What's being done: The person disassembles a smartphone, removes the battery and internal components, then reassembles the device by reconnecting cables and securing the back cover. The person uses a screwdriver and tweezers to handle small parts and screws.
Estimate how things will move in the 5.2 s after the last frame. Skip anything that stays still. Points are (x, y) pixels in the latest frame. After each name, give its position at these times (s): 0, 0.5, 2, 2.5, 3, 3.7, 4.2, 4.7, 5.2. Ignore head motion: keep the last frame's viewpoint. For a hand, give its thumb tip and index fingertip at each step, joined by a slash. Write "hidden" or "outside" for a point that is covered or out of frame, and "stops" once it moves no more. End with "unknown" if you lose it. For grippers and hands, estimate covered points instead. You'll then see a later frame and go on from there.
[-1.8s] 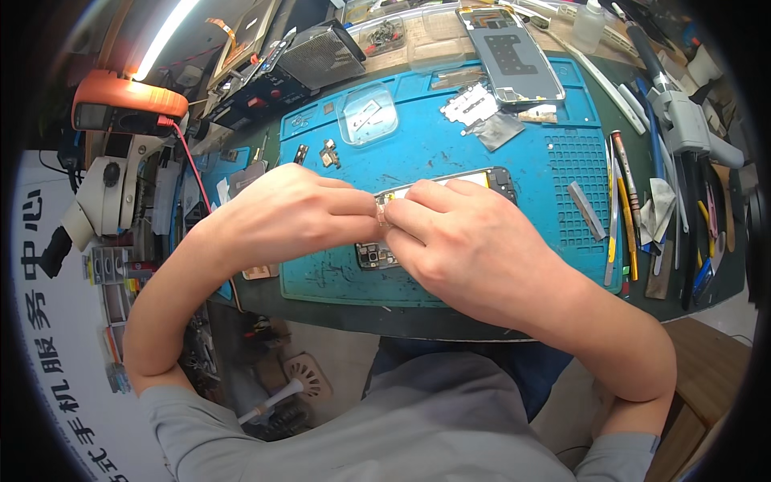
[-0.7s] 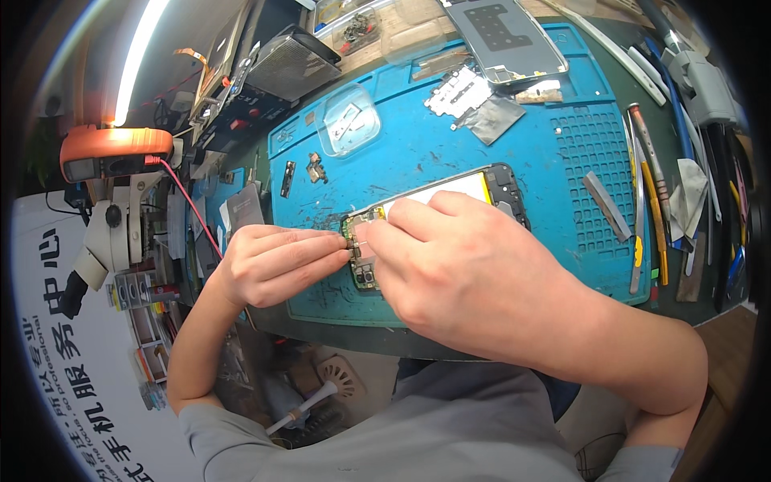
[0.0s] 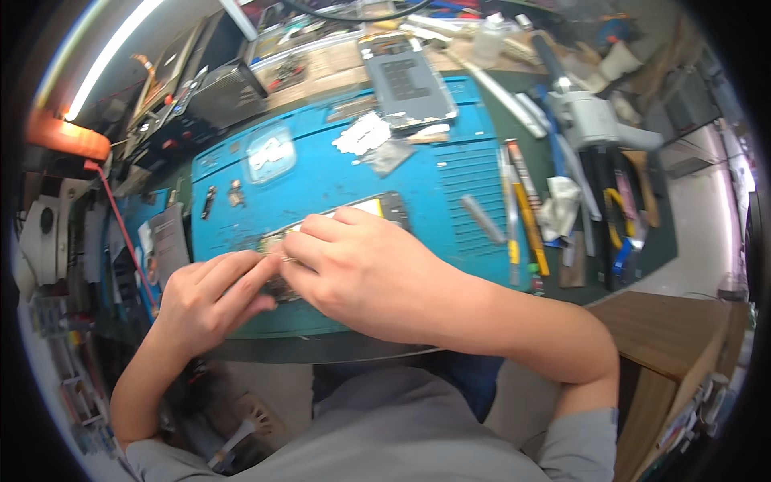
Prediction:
metal tweezers with yellow grip: (511, 219) hidden (336, 299) (336, 299) (332, 297) (335, 294) stops
left hand: (267, 306)/(272, 260) (290, 313)/(279, 266) (295, 326)/(281, 285) (294, 325)/(281, 284) (295, 325)/(282, 284) stops
right hand: (323, 286)/(306, 261) (507, 198)/(508, 180) (321, 303)/(295, 281) (321, 300)/(295, 281) (319, 296)/(293, 277) (318, 294)/(295, 274) stops

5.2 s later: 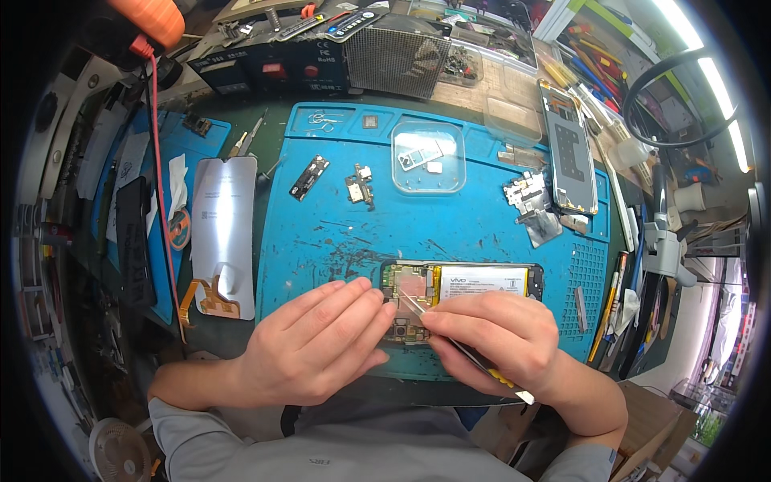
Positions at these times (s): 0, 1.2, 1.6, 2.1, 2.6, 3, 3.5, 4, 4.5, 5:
metal tweezers with yellow grip: (463, 348) (463, 351) (463, 353) (469, 352) (457, 352) (464, 352) (471, 353) (604, 354) (594, 421) (594, 421)
black and silver motherboard cover plate: (531, 204) (531, 204) (531, 204) (531, 204) (531, 204) (531, 204) (531, 204) (531, 204) (531, 204) (536, 189)
left hand: (379, 349)/(383, 307) (366, 343)/(391, 310) (360, 337)/(387, 307) (358, 332)/(370, 307) (358, 330)/(367, 309) (358, 325)/(372, 307) (356, 332)/(385, 306) (357, 318)/(383, 298) (366, 312)/(382, 285) (365, 299)/(375, 263)
right hand: (437, 337)/(433, 318) (438, 335)/(427, 324) (436, 337)/(425, 330) (436, 336)/(427, 326) (423, 343)/(413, 323) (431, 337)/(421, 324) (437, 336)/(431, 326) (563, 292)/(575, 267) (554, 215)/(551, 191) (539, 176)/(546, 154)

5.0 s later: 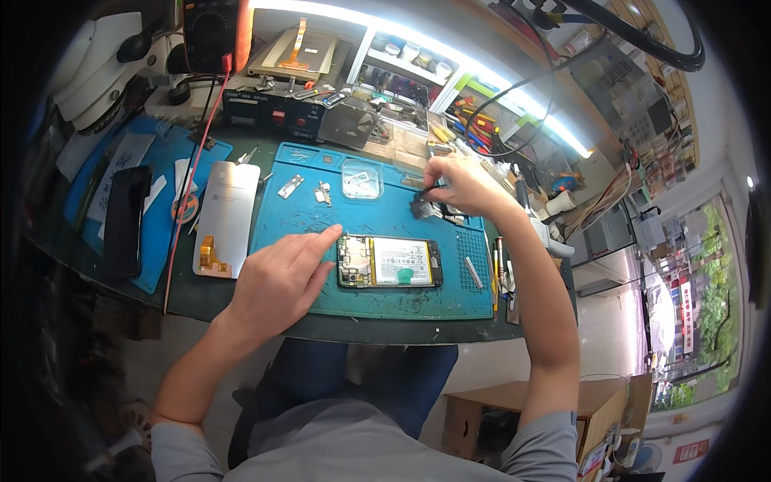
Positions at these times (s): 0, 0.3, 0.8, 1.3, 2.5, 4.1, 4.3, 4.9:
black and silver motherboard cover plate: (426, 201) (422, 189) (380, 260) (386, 234) (359, 261) stops
left hand: (324, 266)/(337, 228) (317, 255)/(328, 217) (350, 250)/(365, 236) (332, 254)/(348, 208) (336, 293)/(344, 269) (347, 322)/(353, 267) (340, 310)/(349, 266) (356, 294)/(367, 252)
right hand: (429, 198)/(433, 184) (436, 193)/(417, 168) (393, 290)/(392, 261) (381, 269)/(384, 227) (367, 296)/(356, 254) (384, 286)/(375, 238) (511, 214)/(511, 202) (500, 254)/(507, 260)

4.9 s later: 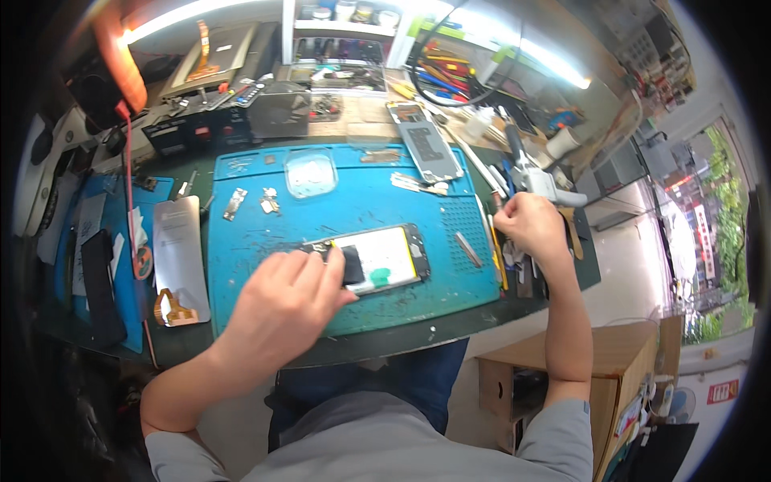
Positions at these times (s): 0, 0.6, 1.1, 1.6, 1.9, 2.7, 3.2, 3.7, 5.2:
copper and silver precision screwdriver: (500, 210) (359, 144) (376, 157) (373, 179) (377, 181) (365, 232) (355, 240) (356, 230) (343, 234)
left hand: (334, 303)/(333, 255) (340, 272)/(343, 241) (307, 223)/(306, 208) (314, 216)/(306, 211) (321, 220)/(318, 213) (327, 326)/(321, 273) (328, 329)/(322, 272) (320, 326)/(319, 272) (315, 316)/(316, 272)
right hand: (500, 214)/(509, 218) (359, 143)/(362, 111) (380, 150)/(385, 117) (375, 177)/(379, 137) (374, 179)/(386, 125) (353, 236)/(339, 179) (349, 241)/(318, 202) (353, 227)/(318, 178) (338, 246)/(301, 194)

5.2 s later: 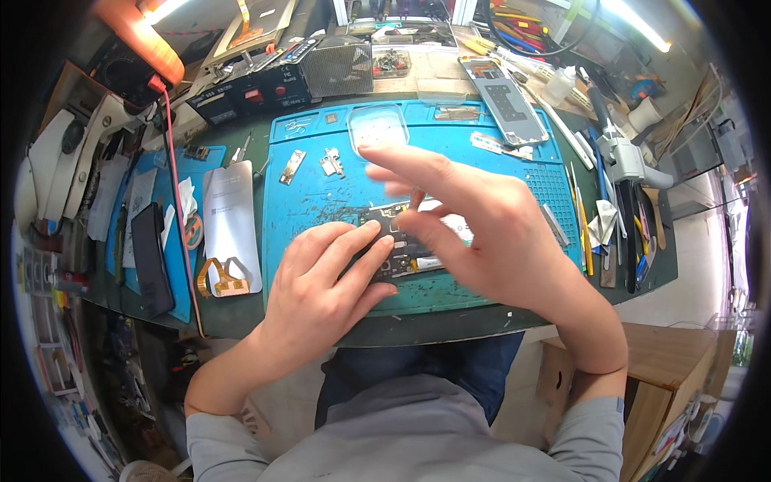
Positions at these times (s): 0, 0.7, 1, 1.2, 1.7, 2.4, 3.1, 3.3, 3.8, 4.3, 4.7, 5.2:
copper and silver precision screwdriver: (417, 200) (420, 195) (417, 193) (416, 188) (429, 158) (420, 108) (431, 132) (424, 149) (423, 173) (417, 185) (418, 199) (392, 215)
left hand: (380, 291)/(385, 243) (383, 290)/(386, 243) (381, 290)/(387, 242) (385, 290)/(382, 242) (386, 286)/(386, 240) (381, 239)/(396, 220) (369, 203)/(367, 171) (374, 203)/(368, 193) (368, 207)/(365, 200) (376, 213)/(370, 207) (361, 212)/(366, 179) (358, 213)/(360, 185)
right hand: (410, 214)/(364, 151) (420, 206)/(372, 145) (419, 204)/(369, 146) (410, 203)/(366, 138) (419, 163)/(398, 85) (422, 102)/(427, 71) (429, 119)/(437, 75) (417, 142)/(424, 86) (414, 182)/(391, 127) (404, 193)/(378, 136) (395, 212)/(375, 142) (383, 228)/(346, 176)

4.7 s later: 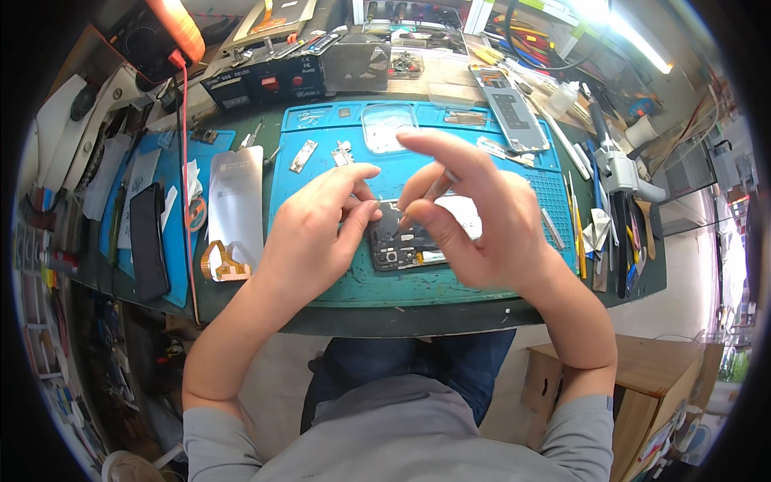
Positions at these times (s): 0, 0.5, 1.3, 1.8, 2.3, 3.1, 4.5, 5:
copper and silver precision screwdriver: (432, 193) (406, 207) (398, 207) (395, 213) (397, 213) (398, 212) (439, 120) (432, 143)
left hand: (369, 206)/(377, 173) (367, 206)/(371, 179) (368, 204)/(368, 185) (374, 201)/(373, 188) (376, 199)/(377, 186) (374, 200)/(377, 188) (368, 196)/(375, 182) (373, 191)/(365, 176)
right hand: (409, 204)/(398, 136) (394, 220)/(367, 165) (396, 227)/(358, 165) (399, 223)/(357, 161) (399, 221)/(361, 163) (391, 231)/(360, 154) (439, 117)/(446, 84) (429, 144)/(438, 94)

